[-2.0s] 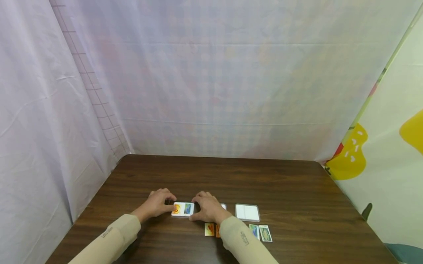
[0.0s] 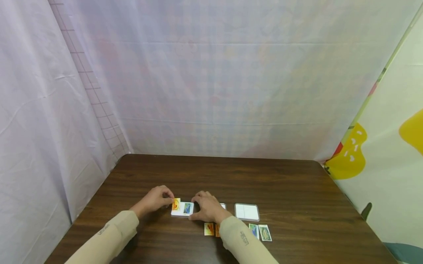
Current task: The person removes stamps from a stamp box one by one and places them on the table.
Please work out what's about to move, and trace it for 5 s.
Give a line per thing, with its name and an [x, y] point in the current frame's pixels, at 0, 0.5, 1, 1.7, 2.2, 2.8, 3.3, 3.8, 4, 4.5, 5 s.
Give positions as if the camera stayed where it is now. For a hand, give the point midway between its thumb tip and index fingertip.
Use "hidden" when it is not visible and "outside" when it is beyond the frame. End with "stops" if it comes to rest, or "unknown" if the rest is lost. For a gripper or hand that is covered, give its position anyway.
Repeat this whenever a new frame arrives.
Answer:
orange and yellow stamp: [176, 205] [175, 202] [174, 201] [174, 202] [172, 208] [173, 215] [172, 221] stops
left hand: [180, 199] [179, 197] [178, 196] [178, 198] [177, 203] [178, 210] [177, 215] [178, 216] [178, 216] [178, 212] [181, 203]

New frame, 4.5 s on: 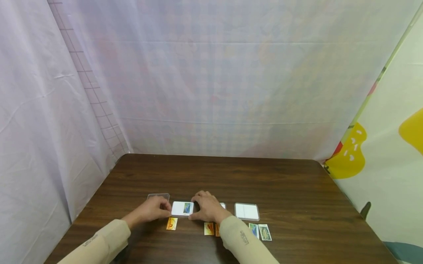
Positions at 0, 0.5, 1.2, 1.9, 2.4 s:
left hand: [178, 212] [181, 202] [187, 197] [192, 197] [193, 199]

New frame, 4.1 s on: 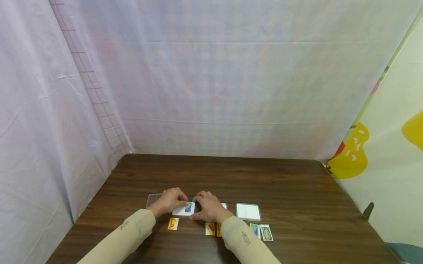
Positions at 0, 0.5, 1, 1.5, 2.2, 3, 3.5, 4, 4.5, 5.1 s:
blue landscape stamp: [189, 208] [189, 207] [188, 207] [187, 206] [187, 203] [183, 199] [181, 202] [182, 206] [182, 214] [182, 223]
left hand: [194, 201] [194, 201] [194, 200] [193, 198] [191, 197] [186, 194] [185, 197] [185, 201] [186, 208] [187, 215]

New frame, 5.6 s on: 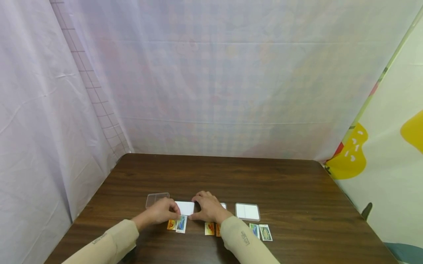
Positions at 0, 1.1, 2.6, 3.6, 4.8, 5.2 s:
clear plastic box lid: [158, 200] [158, 200] [158, 201] [159, 200] [166, 196] [172, 196]
left hand: [186, 216] [185, 207] [161, 198] [161, 200] [169, 196] [174, 196]

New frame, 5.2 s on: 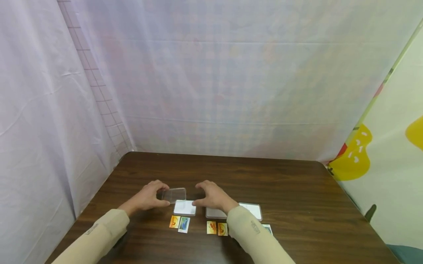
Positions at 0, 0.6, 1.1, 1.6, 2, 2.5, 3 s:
clear plastic box lid: [174, 195] [182, 198] [186, 201] [185, 205] stops
left hand: [176, 195] [184, 198] [187, 200] [187, 202] stops
right hand: [201, 193] [199, 196] [198, 199] [198, 203] stops

